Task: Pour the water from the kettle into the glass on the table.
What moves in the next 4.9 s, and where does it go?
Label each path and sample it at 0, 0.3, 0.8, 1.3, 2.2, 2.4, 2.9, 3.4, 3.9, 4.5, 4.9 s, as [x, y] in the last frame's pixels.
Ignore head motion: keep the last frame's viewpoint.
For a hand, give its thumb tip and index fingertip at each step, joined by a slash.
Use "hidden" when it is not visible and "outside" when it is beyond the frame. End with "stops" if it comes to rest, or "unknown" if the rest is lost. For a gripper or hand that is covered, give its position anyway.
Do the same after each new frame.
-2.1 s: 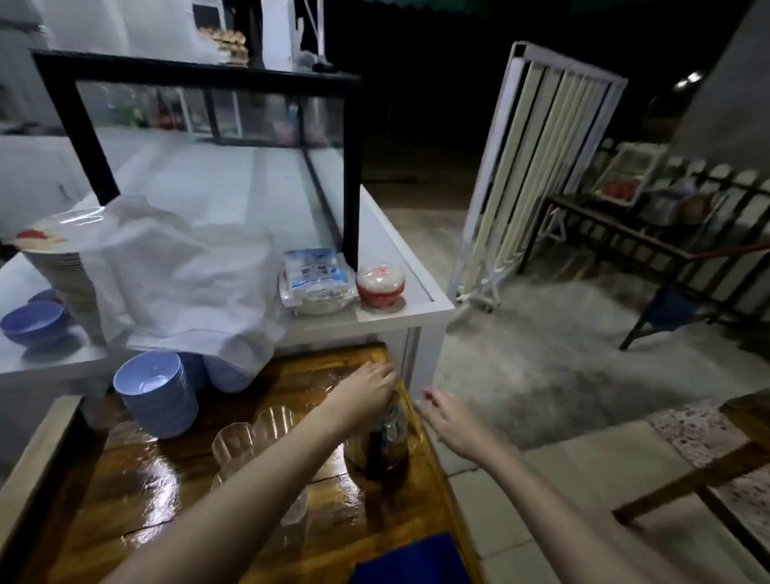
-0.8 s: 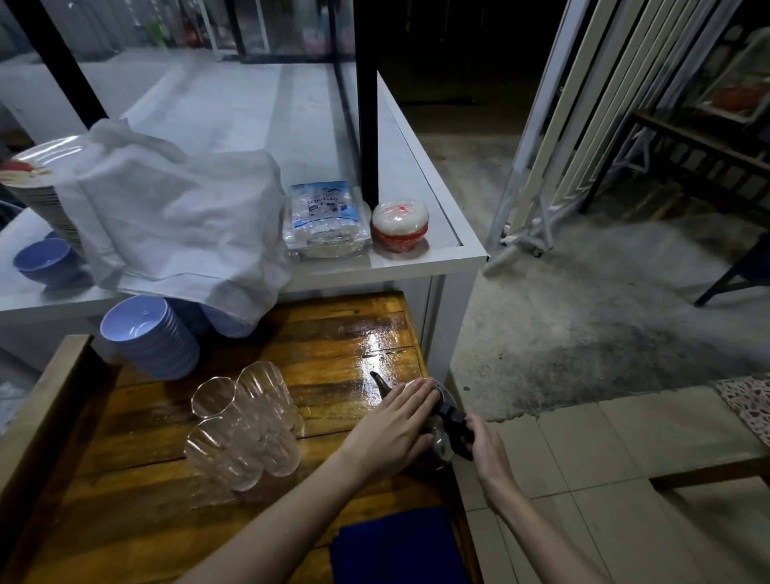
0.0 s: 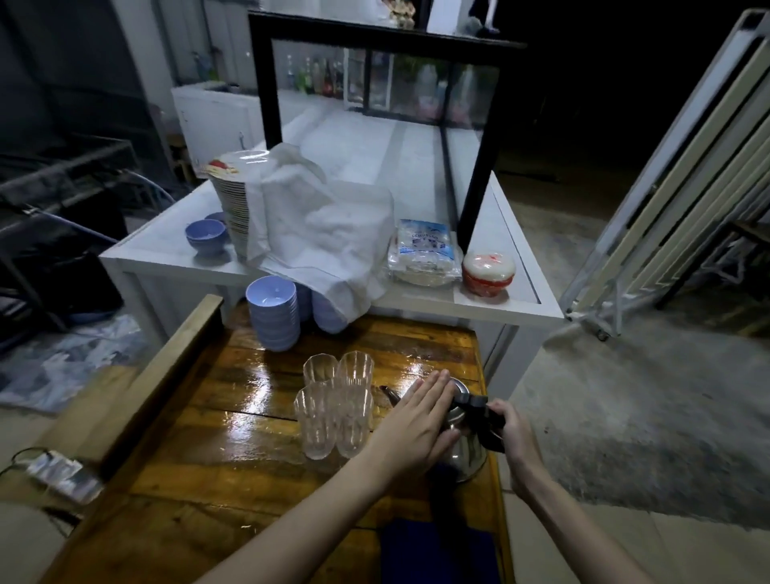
steel kettle with black handle: [457, 434] [444, 428] [449, 418] [448, 409] [449, 394] [448, 392] [446, 388] [445, 386] [449, 407] [415, 406] [391, 404]
left hand: [459, 426]/[451, 374] [440, 417]/[428, 367] [427, 406]/[415, 363] [427, 401]/[412, 361] [428, 389]/[408, 350] [426, 388]/[406, 350] [425, 385]/[403, 346] [424, 386]/[403, 347] [429, 388]/[417, 351] [405, 385]/[398, 343] [378, 388]/[369, 343]
right hand: [492, 401]/[475, 412] [477, 383]/[463, 402] [465, 364]/[463, 390] [462, 356]/[464, 386] [457, 337]/[464, 366] [454, 334]/[461, 364] [451, 329]/[458, 361] [448, 329]/[454, 359] [467, 350]/[466, 380] [455, 354]/[447, 380] [426, 344]/[428, 375]

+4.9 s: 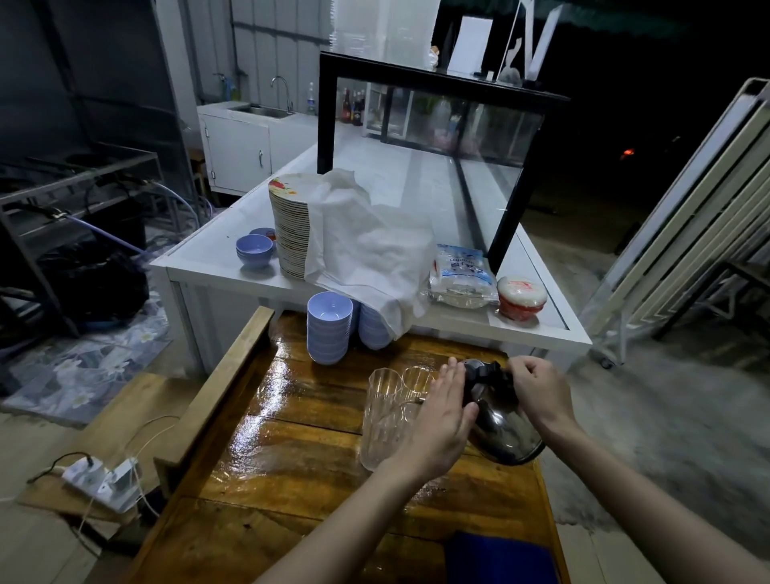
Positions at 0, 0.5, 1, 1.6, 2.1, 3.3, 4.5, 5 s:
steel kettle with black handle: [499, 414] [495, 413] [492, 407] [489, 402] [492, 404] [493, 404] [504, 375] [498, 367]
left hand: [475, 401]/[460, 359] [468, 402]/[454, 359] [463, 395]/[448, 354] [458, 395]/[442, 354] [459, 394]/[443, 354] [461, 393]/[446, 353] [478, 364]/[462, 334] [477, 364]/[456, 334]
right hand: [511, 361]/[515, 390] [505, 353]/[510, 384] [498, 344]/[502, 376] [486, 341]/[490, 368] [486, 342]/[488, 364] [490, 342]/[494, 369] [507, 326]/[510, 353] [494, 323]/[501, 346]

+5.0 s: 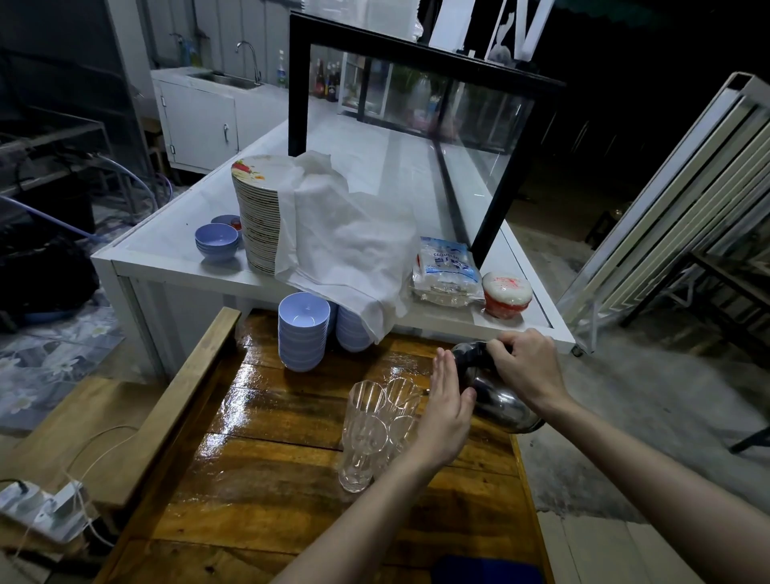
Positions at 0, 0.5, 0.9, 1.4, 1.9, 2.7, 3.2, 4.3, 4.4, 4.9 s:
steel kettle with black handle: [496, 389] [492, 379] [491, 374] [490, 368] [501, 394] [471, 379] [444, 360] [421, 355] [423, 355] [467, 379]
left hand: [472, 385]/[448, 349] [470, 381]/[441, 346] [472, 378]/[441, 343] [472, 378]/[437, 341] [476, 381]/[458, 343] [442, 380]/[419, 339] [425, 374]/[390, 341] [410, 383]/[370, 352] [411, 381]/[371, 351] [449, 371]/[430, 334]
right hand: [492, 339]/[498, 363] [483, 327]/[487, 351] [481, 322]/[489, 349] [476, 319]/[488, 342] [510, 341]/[513, 370] [465, 321]/[466, 351] [425, 314]/[432, 334] [400, 321]/[414, 336] [403, 320]/[416, 335] [478, 332]/[480, 358]

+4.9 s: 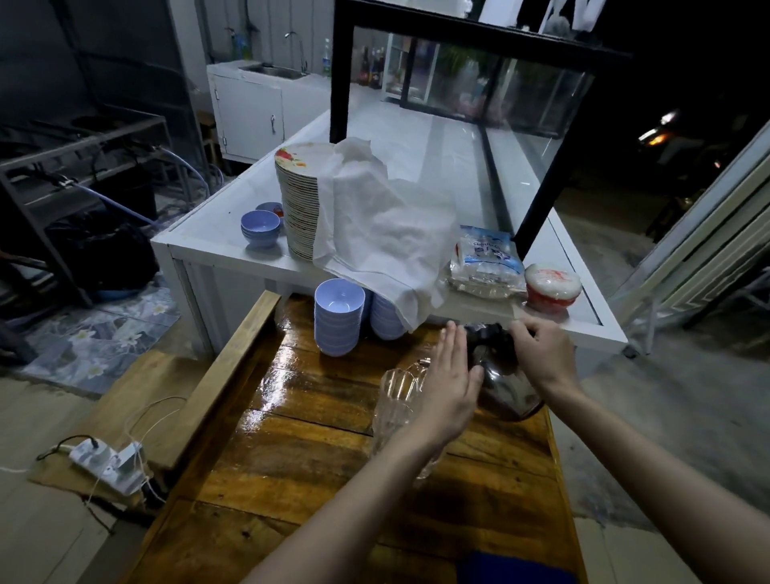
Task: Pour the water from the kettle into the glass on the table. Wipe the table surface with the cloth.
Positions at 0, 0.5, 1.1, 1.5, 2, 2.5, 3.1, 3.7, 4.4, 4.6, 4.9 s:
steel kettle with black handle: [502, 373] [524, 434] stops
folded blue cloth: [515, 571] [515, 571] [515, 571] [515, 571] outside outside outside [220, 534] [232, 445] [228, 475] [257, 578]
left hand: [482, 363]/[464, 324] [542, 412]/[540, 380] [557, 432]/[558, 399] [493, 547]/[500, 526] outside/[280, 548] [212, 557]/[199, 517] [207, 555]/[196, 516] [193, 552]/[194, 513] stops
right hand: [516, 324]/[517, 352] [574, 417]/[561, 423] [578, 432]/[568, 436] outside/[511, 571] outside/[513, 553] outside/[398, 536] outside [212, 568]/[237, 494] [228, 440]/[250, 404] [231, 475]/[255, 433] outside/[292, 534]

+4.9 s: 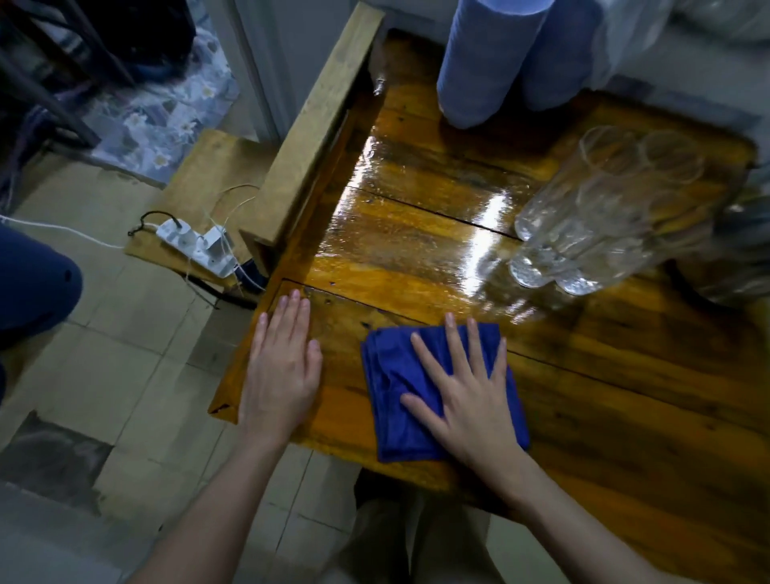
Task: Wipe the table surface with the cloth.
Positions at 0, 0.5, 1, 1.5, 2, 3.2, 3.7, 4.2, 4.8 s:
folded blue cloth: [443, 391] [560, 434] [419, 274] [404, 190] [410, 343] [414, 364] [443, 292] [510, 376] [460, 426]
right hand: [405, 393]/[420, 335] [505, 458]/[506, 391] [367, 278]/[390, 231] [358, 196]/[374, 158] [359, 369]/[365, 306] [372, 397]/[370, 335] [389, 300]/[416, 252] [464, 390]/[479, 332] [399, 446]/[424, 377]

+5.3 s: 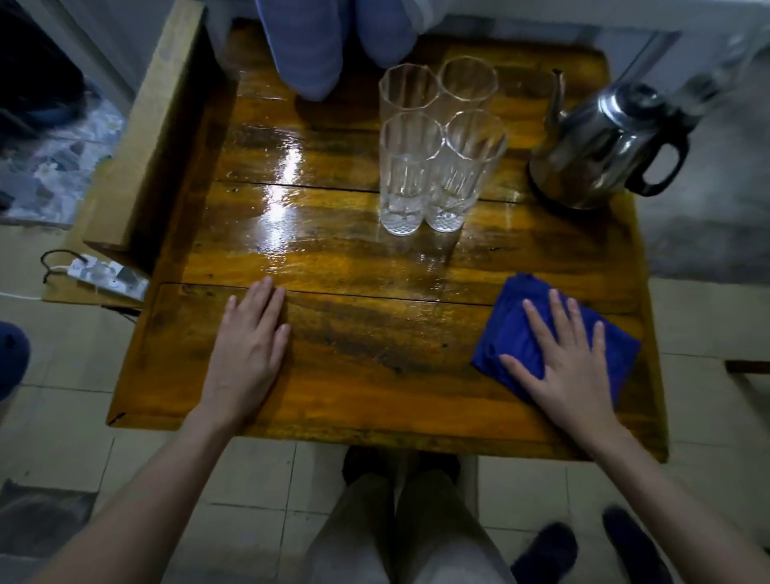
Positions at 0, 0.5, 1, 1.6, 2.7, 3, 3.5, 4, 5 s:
folded blue cloth: [555, 344] [569, 313] [451, 355] [556, 370] [294, 246] [271, 217] [238, 141] [261, 202] [519, 357]
left hand: [284, 325]/[276, 288] [286, 325]/[277, 286] [287, 326]/[278, 286] [285, 325]/[277, 285] [237, 312]/[219, 278] [236, 312]/[217, 279] [232, 312]/[217, 279] [235, 314]/[217, 281] [280, 322]/[266, 288]
right hand: [511, 354]/[536, 302] [530, 280]/[568, 260] [404, 377]/[417, 319] [506, 401]/[505, 338] [247, 276]/[256, 224] [225, 241]/[231, 192] [194, 162]/[202, 123] [221, 234]/[227, 187] [478, 374]/[489, 316]

